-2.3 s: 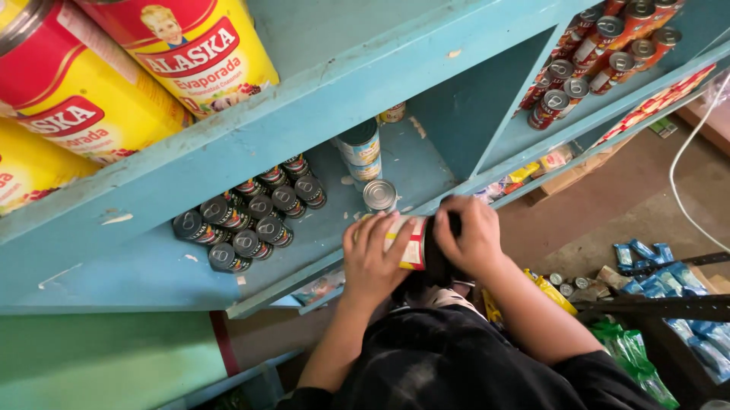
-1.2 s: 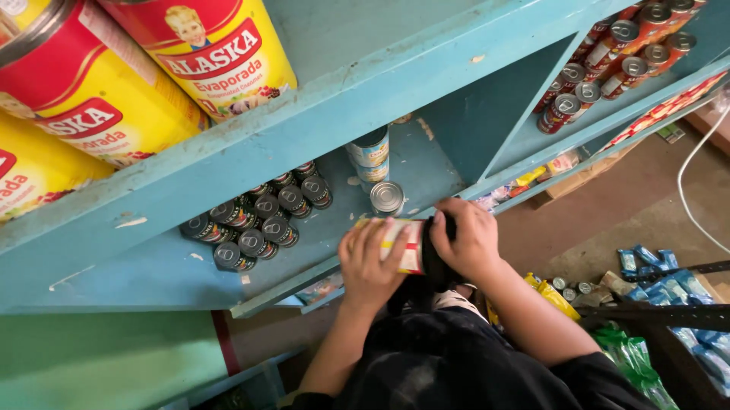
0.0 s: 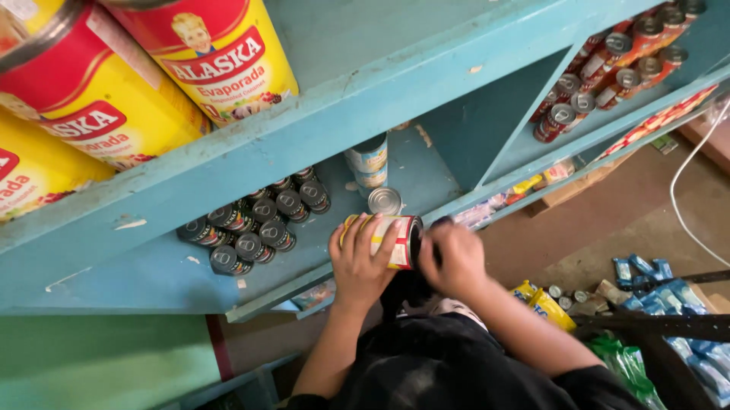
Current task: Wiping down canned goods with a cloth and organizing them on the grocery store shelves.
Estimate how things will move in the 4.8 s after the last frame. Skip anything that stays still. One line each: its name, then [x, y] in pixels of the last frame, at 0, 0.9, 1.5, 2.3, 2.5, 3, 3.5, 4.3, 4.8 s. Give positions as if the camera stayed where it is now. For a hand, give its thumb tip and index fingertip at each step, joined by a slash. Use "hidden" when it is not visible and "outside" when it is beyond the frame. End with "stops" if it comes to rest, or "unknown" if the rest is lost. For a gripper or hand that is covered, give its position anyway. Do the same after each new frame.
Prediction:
red and yellow Alaska milk can: [382, 241] [395, 251] [388, 237] [398, 244] [393, 230] [407, 231] [405, 238] [399, 232] [398, 246]
black cloth: [415, 273] [439, 264] [418, 272] [431, 271] [422, 273] [441, 264] [441, 271] [427, 252] [425, 253]
left hand: [401, 248]/[401, 222] [418, 255]/[419, 228] [408, 243]/[405, 214] [415, 246]/[423, 223] [412, 236]/[411, 208] [422, 234]/[432, 215] [416, 242]/[431, 224] [394, 225]/[380, 207] [398, 231]/[404, 222]
right hand: [424, 242]/[428, 235] [438, 227]/[443, 217] [426, 238]/[429, 230] [439, 232]/[447, 223] [428, 234]/[435, 227] [451, 229]/[458, 219] [455, 218]/[463, 210] [397, 258]/[409, 245] [419, 206]/[427, 201]

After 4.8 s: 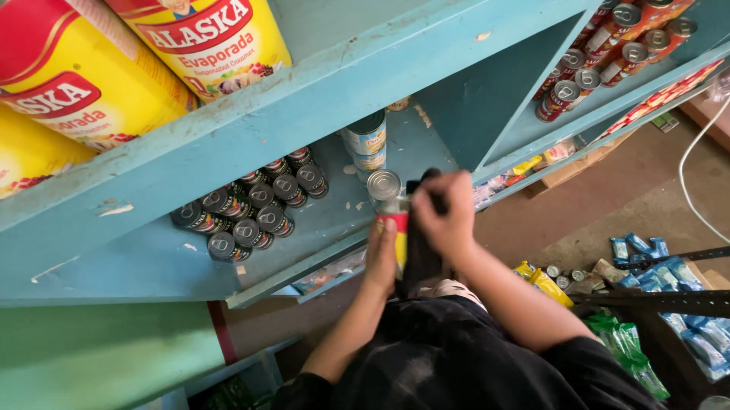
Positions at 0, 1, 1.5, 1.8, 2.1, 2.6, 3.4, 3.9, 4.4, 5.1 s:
red and yellow Alaska milk can: [395, 235] [412, 251] [397, 230] [418, 254] [397, 224] [406, 252] [419, 264] [404, 250] [390, 226] [407, 246]
black cloth: [422, 241] [439, 228] [430, 238] [444, 220] [428, 221] [431, 227] [440, 225] [431, 228] [421, 248] [439, 244]
left hand: [395, 219]/[401, 210] [395, 235]/[407, 229] [388, 214]/[397, 207] [411, 243]/[414, 221] [406, 226]/[395, 203] [397, 236]/[412, 228] [401, 252]/[425, 235] [390, 250]/[399, 215] [377, 222]/[362, 191] [409, 257]/[390, 210]
right hand: [416, 194]/[424, 188] [450, 194]/[446, 187] [414, 232]/[426, 229] [458, 192]/[457, 184] [414, 216]/[424, 214] [432, 204]/[436, 200] [457, 204]/[453, 192] [453, 212]/[445, 202] [428, 225]/[431, 216] [457, 207]/[445, 201]

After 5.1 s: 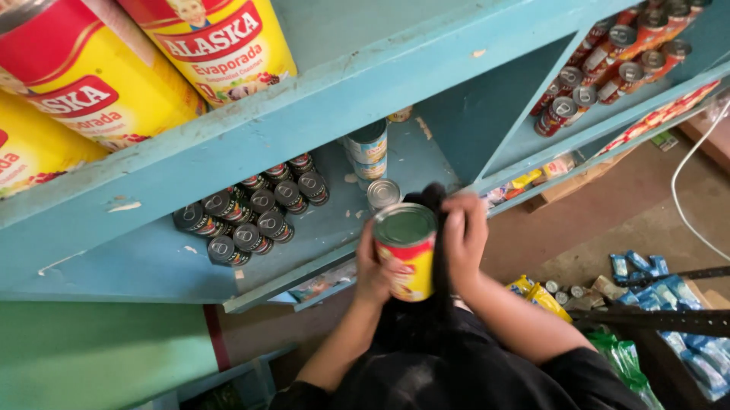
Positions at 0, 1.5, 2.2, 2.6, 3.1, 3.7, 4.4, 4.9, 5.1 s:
red and yellow Alaska milk can: [407, 252] [420, 252] [398, 247] [402, 241] [414, 250] [447, 214] [472, 212] [458, 204] [451, 194]
black cloth: [439, 251] [450, 222] [429, 246] [433, 245] [451, 237] [488, 217] [514, 187] [500, 197] [492, 216]
left hand: [410, 262]/[392, 216] [415, 255]/[410, 215] [399, 251]/[371, 206] [385, 239]/[382, 210] [415, 262]/[409, 224] [439, 218]/[437, 173] [490, 237]/[437, 171] [441, 199]/[413, 164] [465, 202]/[410, 166]
right hand: [458, 214]/[446, 208] [469, 197]/[469, 185] [438, 226]/[438, 218] [440, 221]/[444, 213] [469, 216]/[463, 204] [487, 214]/[497, 203] [530, 158]/[516, 149] [505, 181]/[503, 176] [499, 177]/[496, 172]

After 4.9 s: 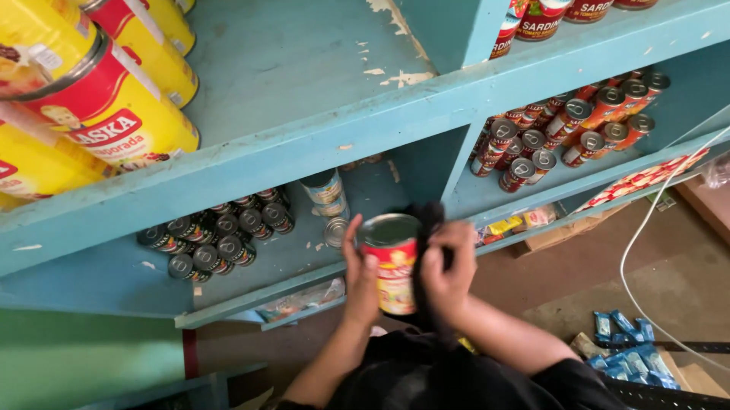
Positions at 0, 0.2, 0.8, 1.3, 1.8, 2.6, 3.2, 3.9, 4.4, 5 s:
red and yellow Alaska milk can: [391, 263] [387, 252] [380, 268] [353, 271] [368, 293] [359, 268] [355, 268] [360, 247] [373, 269] [361, 262]
black cloth: [427, 262] [418, 280] [409, 274] [383, 304] [392, 236] [389, 250] [380, 303] [375, 294] [400, 252] [388, 281]
left hand: [370, 259]/[356, 218] [395, 263]/[353, 220] [371, 277]/[362, 223] [331, 263]/[322, 219] [353, 292]/[364, 247] [353, 284]/[335, 219] [326, 253]/[329, 220] [311, 232]/[339, 213] [372, 295]/[364, 228] [356, 275]/[354, 230]
right hand: [431, 248]/[433, 241] [427, 242]/[428, 236] [428, 247]/[428, 242] [398, 255]/[399, 243] [417, 229]/[411, 218] [402, 218]/[409, 212] [402, 245]/[396, 240] [392, 255]/[395, 250] [419, 244]/[418, 233] [405, 241]/[401, 230]

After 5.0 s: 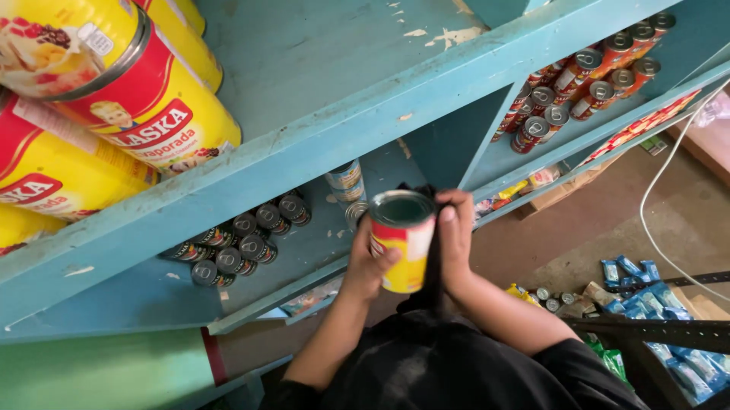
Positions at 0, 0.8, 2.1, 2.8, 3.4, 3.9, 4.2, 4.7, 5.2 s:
red and yellow Alaska milk can: [403, 240] [384, 200] [370, 214] [375, 202] [378, 206] [335, 243] [325, 269] [221, 366] outside
black cloth: [433, 256] [446, 224] [426, 250] [466, 230] [463, 222] [414, 219] [403, 202] [347, 226] [347, 226]
left hand: [402, 254]/[389, 210] [351, 193]/[385, 195] [347, 203]/[367, 204] [354, 206]/[378, 192] [355, 203]/[367, 197] [316, 262]/[323, 232] [322, 294]/[311, 255] [262, 329]/[131, 357] outside
right hand: [448, 213]/[439, 203] [394, 243]/[402, 240] [397, 229]/[409, 232] [406, 240]/[413, 238] [409, 236]/[422, 245] [410, 179]/[422, 191] [377, 173]/[370, 144] outside/[262, 351] outside

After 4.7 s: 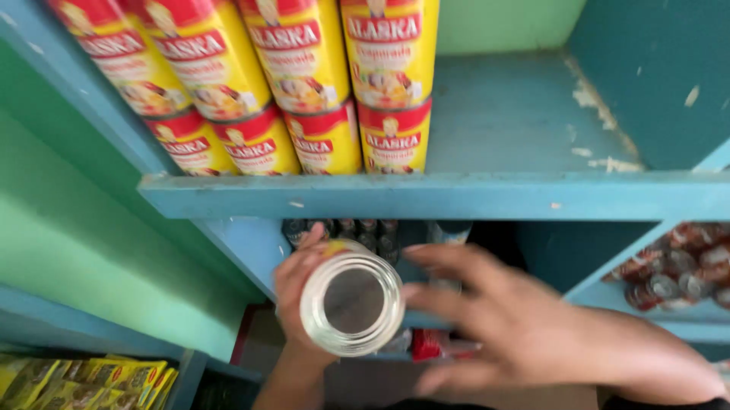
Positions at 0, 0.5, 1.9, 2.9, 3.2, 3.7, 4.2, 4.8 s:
red and yellow Alaska milk can: [349, 296] [318, 228] outside outside outside stops
left hand: [376, 292]/[317, 255] [330, 326]/[224, 191] [121, 163]/[115, 154] [144, 175]/[132, 165] [148, 176]/[133, 167] stops
right hand: [430, 389]/[409, 288] [361, 283]/[338, 165] outside outside outside outside outside outside

